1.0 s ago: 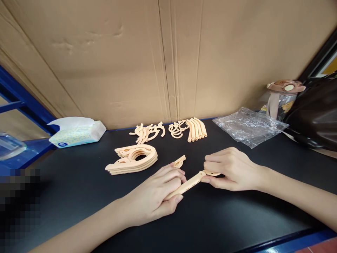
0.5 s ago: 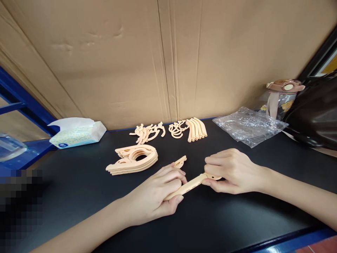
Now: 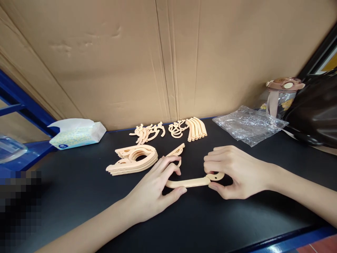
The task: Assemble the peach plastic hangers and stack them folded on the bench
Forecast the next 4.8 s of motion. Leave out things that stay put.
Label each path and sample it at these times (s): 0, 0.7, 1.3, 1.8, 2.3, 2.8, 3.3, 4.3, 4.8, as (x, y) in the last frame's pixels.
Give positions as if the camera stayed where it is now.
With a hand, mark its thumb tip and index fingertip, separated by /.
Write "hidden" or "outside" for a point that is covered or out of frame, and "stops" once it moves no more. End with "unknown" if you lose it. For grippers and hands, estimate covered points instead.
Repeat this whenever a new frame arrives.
peach folding plastic hanger: (184, 179) (182, 168) (185, 177) (184, 177) (184, 178) (183, 178) (182, 179) (182, 178) (190, 180)
left hand: (182, 188)/(180, 182) (181, 181)/(182, 166) (179, 179)/(181, 166) (179, 179)/(182, 163) (179, 179)/(184, 166) (180, 180)/(179, 155) (181, 183)/(183, 158) (166, 174)/(183, 161) (171, 175)/(181, 160)
right hand: (210, 183)/(219, 180) (207, 159)/(209, 162) (215, 179)/(215, 190) (209, 190)/(213, 191) (209, 190)/(214, 191) (209, 190)/(210, 188) (207, 188)/(208, 194) (204, 169)/(203, 175) (202, 167)/(201, 168)

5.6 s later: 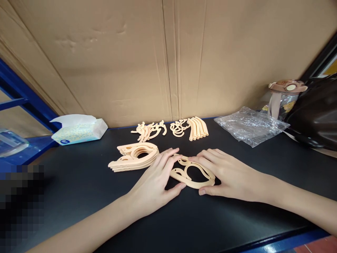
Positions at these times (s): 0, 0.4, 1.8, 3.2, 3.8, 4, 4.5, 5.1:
peach folding plastic hanger: (192, 173) (190, 176) (188, 175) (188, 176) (141, 136) (129, 144) (134, 150) (134, 151)
left hand: (183, 183)/(184, 158) (186, 191)/(185, 159) (186, 193)/(186, 159) (186, 190)/(187, 160) (137, 148)/(136, 124) (126, 150)/(128, 134) (130, 155)/(136, 138) (135, 160)/(141, 142)
right hand: (201, 193)/(187, 163) (205, 191)/(187, 161) (199, 173)/(208, 174) (200, 171)/(210, 174) (198, 156)/(200, 162) (197, 157)/(200, 163) (197, 159)/(199, 166) (198, 160)/(200, 166)

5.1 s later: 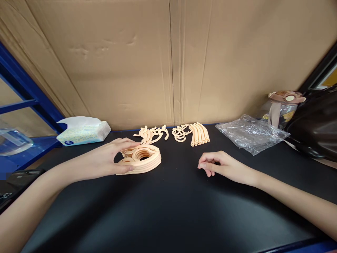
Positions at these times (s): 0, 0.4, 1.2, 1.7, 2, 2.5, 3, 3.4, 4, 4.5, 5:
pair of long peach hanger arms: hidden hidden hidden hidden hidden hidden hidden hidden (206, 132) (203, 128) (202, 153)
left hand: (139, 163)/(144, 146) (136, 166)/(141, 144) (139, 163)/(142, 136) (184, 203)/(194, 178) (184, 204)/(195, 179) (185, 204)/(196, 180) (185, 203)/(194, 180) (184, 204)/(194, 181) (183, 204)/(193, 181) (183, 204)/(194, 182) (186, 181)/(197, 159)
right hand: (200, 166)/(202, 172) (200, 166)/(201, 172) (200, 166)/(202, 173) (200, 166)/(200, 173) (200, 173)/(200, 178) (200, 174)/(198, 178) (203, 156)/(201, 156) (204, 150)/(202, 139) (205, 131)/(207, 125) (203, 129)/(205, 123) (212, 161)/(196, 145)

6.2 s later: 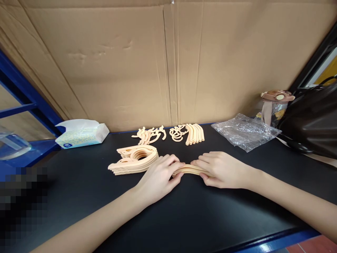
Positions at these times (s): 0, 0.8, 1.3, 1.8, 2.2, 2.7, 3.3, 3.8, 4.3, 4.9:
pair of wavy peach hanger end pieces: hidden hidden hidden hidden (162, 133) (161, 133) (160, 132) (188, 146) (189, 150) (188, 154)
left hand: (181, 172)/(186, 168) (181, 172)/(178, 172) (178, 170)/(180, 167) (184, 165)/(179, 158) (171, 132)/(157, 135) (164, 136)/(159, 135) (165, 135)/(162, 133) (182, 152)/(181, 154) (183, 159)/(183, 164) (182, 162)/(185, 163)
right hand: (203, 173)/(195, 170) (198, 175)/(198, 172) (196, 173)/(202, 170) (197, 174)/(199, 169) (198, 173)/(200, 169) (199, 174)/(200, 170) (199, 174)/(200, 170) (197, 176)/(198, 165) (200, 156)/(194, 137) (199, 152)/(198, 152)

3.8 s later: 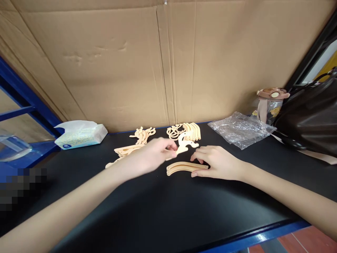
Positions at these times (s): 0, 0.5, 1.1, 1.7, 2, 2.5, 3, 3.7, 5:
pair of wavy peach hanger end pieces: (183, 145) (183, 148) (183, 153) (183, 153) (184, 155) (185, 151) stops
left hand: (176, 150)/(176, 152) (178, 158)/(178, 163) (177, 161)/(181, 161) (174, 159)/(180, 161) (174, 161)/(180, 159) (183, 166)/(185, 156) (184, 167)/(183, 157) (182, 166)/(183, 154) (183, 166)/(184, 157)
right hand: (191, 174)/(193, 163) (194, 154)/(188, 136) (193, 150)/(193, 150) (191, 153)/(193, 152) (191, 153)/(193, 153) (193, 154)/(193, 152) (193, 154)/(192, 153) (193, 159)/(196, 157) (194, 153)/(192, 154)

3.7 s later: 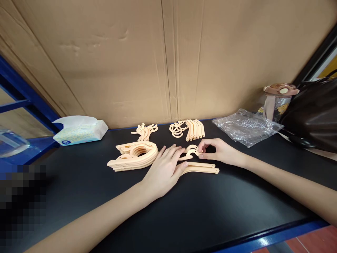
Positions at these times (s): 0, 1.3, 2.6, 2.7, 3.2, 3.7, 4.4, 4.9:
peach plastic hanger hook: hidden hidden hidden hidden hidden (175, 133) (170, 130) (167, 116)
left hand: (187, 163)/(187, 152) (188, 164)/(189, 154) (187, 163)/(187, 154) (187, 164)/(187, 154) (195, 179)/(197, 167) (181, 172)/(186, 169) (180, 172)/(185, 171) (180, 172)/(184, 171)
right hand: (198, 156)/(201, 155) (198, 150)/(196, 151) (199, 154)/(195, 153) (199, 154)/(195, 153) (199, 150)/(196, 149) (187, 135)/(187, 137) (168, 132)/(173, 132) (168, 122)/(172, 124)

